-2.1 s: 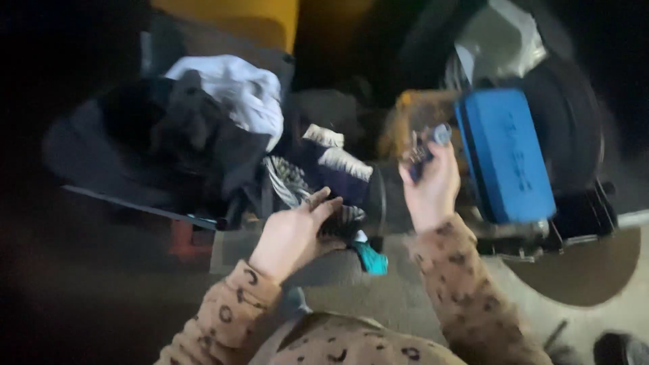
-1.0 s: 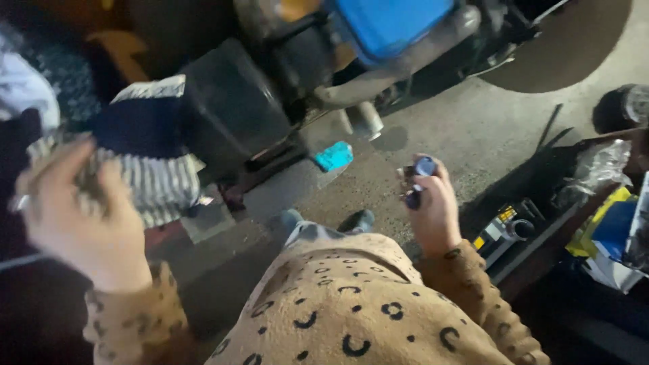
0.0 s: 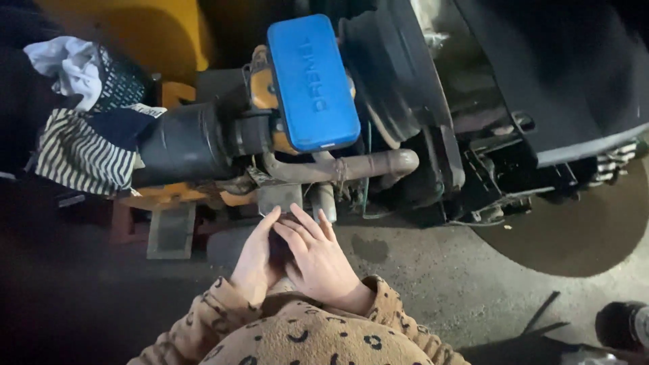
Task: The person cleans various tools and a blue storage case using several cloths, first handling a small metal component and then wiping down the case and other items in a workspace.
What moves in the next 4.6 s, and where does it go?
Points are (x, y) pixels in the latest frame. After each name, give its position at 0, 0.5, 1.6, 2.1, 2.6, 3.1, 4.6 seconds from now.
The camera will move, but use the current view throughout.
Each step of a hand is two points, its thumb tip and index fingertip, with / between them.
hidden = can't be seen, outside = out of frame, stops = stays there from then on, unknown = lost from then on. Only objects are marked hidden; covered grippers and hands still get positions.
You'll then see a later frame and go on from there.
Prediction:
blue Dremel case: (312, 83) (312, 83) (339, 86) (346, 110) (348, 124) (347, 135) (327, 72)
small metal component with blue caps: (271, 187) (255, 154) (287, 58) (302, 85) (318, 89) (336, 94) (367, 86)
left hand: (280, 206)/(299, 211) (265, 118)/(260, 144) (329, 76)/(313, 52) (331, 107)/(333, 82) (343, 110)/(340, 94) (355, 115)/(353, 106) (378, 89)/(374, 80)
right hand: (290, 258)/(277, 227) (360, 121)/(371, 126) (416, 50)/(397, 39) (390, 34)/(372, 27) (408, 72)/(398, 61) (429, 112)/(425, 107) (391, 122)/(393, 115)

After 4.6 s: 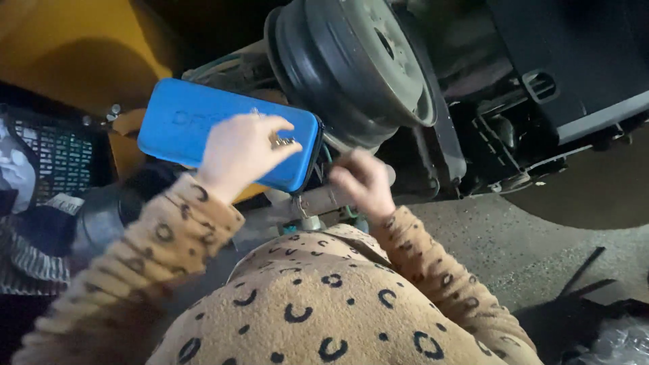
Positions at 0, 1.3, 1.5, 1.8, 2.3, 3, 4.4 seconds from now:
blue Dremel case: (231, 132) (221, 135) (216, 130) (232, 126) (240, 129) (234, 137) (247, 135)
small metal component with blue caps: (283, 142) (307, 163) hidden hidden hidden hidden (322, 182)
left hand: (296, 144)/(293, 128) (311, 169)/(303, 134) (307, 171)/(306, 143) (308, 185)/(302, 165) (290, 153)/(284, 124) (295, 168)/(307, 130) (294, 193)/(263, 177)
right hand: (330, 173)/(332, 160) (298, 116)/(300, 112) (244, 88)/(252, 83) (233, 46)/(232, 45) (311, 136)/(305, 126) (306, 147)/(302, 146) (338, 184)/(334, 178)

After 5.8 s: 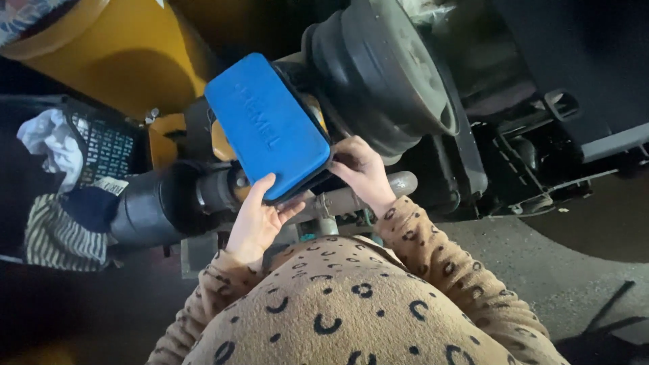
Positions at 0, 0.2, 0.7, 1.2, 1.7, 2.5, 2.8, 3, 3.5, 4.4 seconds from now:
blue Dremel case: (268, 127) (268, 128) (270, 127) (275, 124) (271, 130) (254, 156) (255, 158) (256, 164) (265, 162) (266, 133)
left hand: (273, 170)/(289, 174) (275, 173)/(290, 176) (278, 174)/(289, 178) (302, 173)/(316, 178) (289, 177)/(291, 180) (222, 207)/(233, 207) (220, 203)/(232, 204) (255, 227)/(249, 225) (252, 220)/(236, 212) (243, 185)/(242, 197)
right hand: (328, 164)/(329, 152) (325, 157)/(340, 149) (302, 215)/(304, 207) (299, 201)/(307, 208) (348, 177)/(351, 176) (312, 93)/(314, 95) (313, 78)/(313, 72) (323, 82)/(309, 62) (317, 88)/(303, 75) (271, 113)/(288, 109)

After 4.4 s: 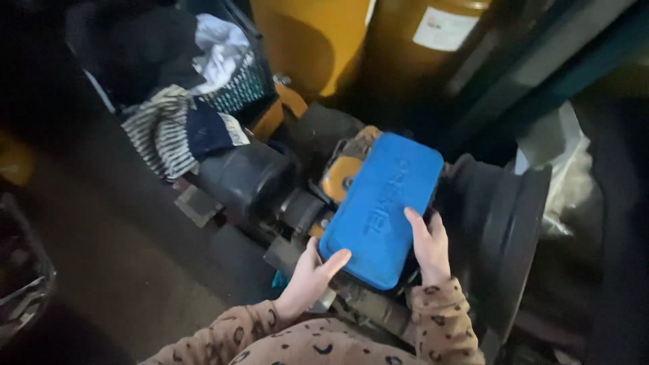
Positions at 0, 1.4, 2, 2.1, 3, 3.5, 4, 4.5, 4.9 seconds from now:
navy and white striped cloth: (182, 130) (163, 135) (168, 127) (159, 113) outside outside outside outside outside
left hand: (347, 248)/(321, 236) (105, 166)/(112, 154) (159, 118)/(144, 125) (168, 94)/(151, 104) outside outside outside outside outside
right hand: (409, 209)/(415, 209) (164, 123)/(173, 116) (193, 206)/(198, 202) (218, 218)/(219, 219) outside outside outside outside outside

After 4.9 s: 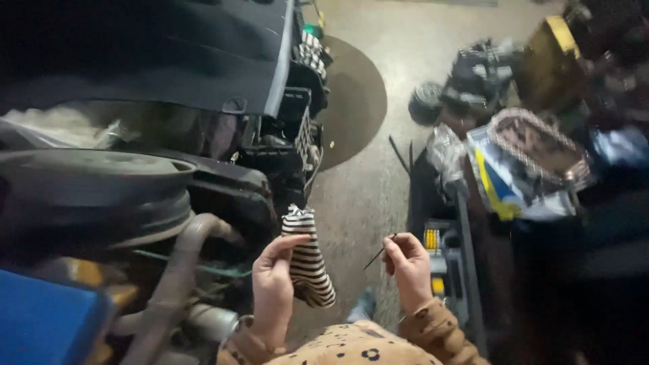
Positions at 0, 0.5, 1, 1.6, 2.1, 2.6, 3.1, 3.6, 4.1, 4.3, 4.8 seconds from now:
navy and white striped cloth: (307, 259) (342, 155) (346, 34) outside outside outside outside outside outside outside outside
thin dark metal rod: (378, 253) (411, 160) hidden hidden hidden hidden hidden hidden hidden outside hidden
left hand: (290, 249)/(307, 244) (333, 146)/(334, 136) (339, 30)/(341, 23) outside outside outside outside outside outside outside outside
right hand: (388, 243)/(390, 247) (419, 146)/(421, 148) (442, 43)/(442, 46) outside outside outside outside outside outside outside outside

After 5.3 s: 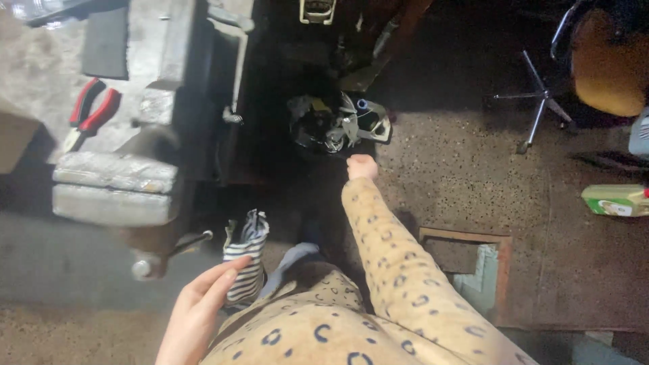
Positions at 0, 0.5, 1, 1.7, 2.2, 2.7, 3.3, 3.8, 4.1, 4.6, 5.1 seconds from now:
navy and white striped cloth: (246, 259) (272, 234) (187, 333) outside outside outside outside outside outside outside outside
left hand: (234, 272)/(249, 262) (255, 251)/(264, 246) outside/(176, 341) outside outside outside outside unknown
right hand: (350, 160)/(351, 157) (340, 174)/(352, 174) (237, 267)/(231, 263) outside outside outside outside outside outside outside outside

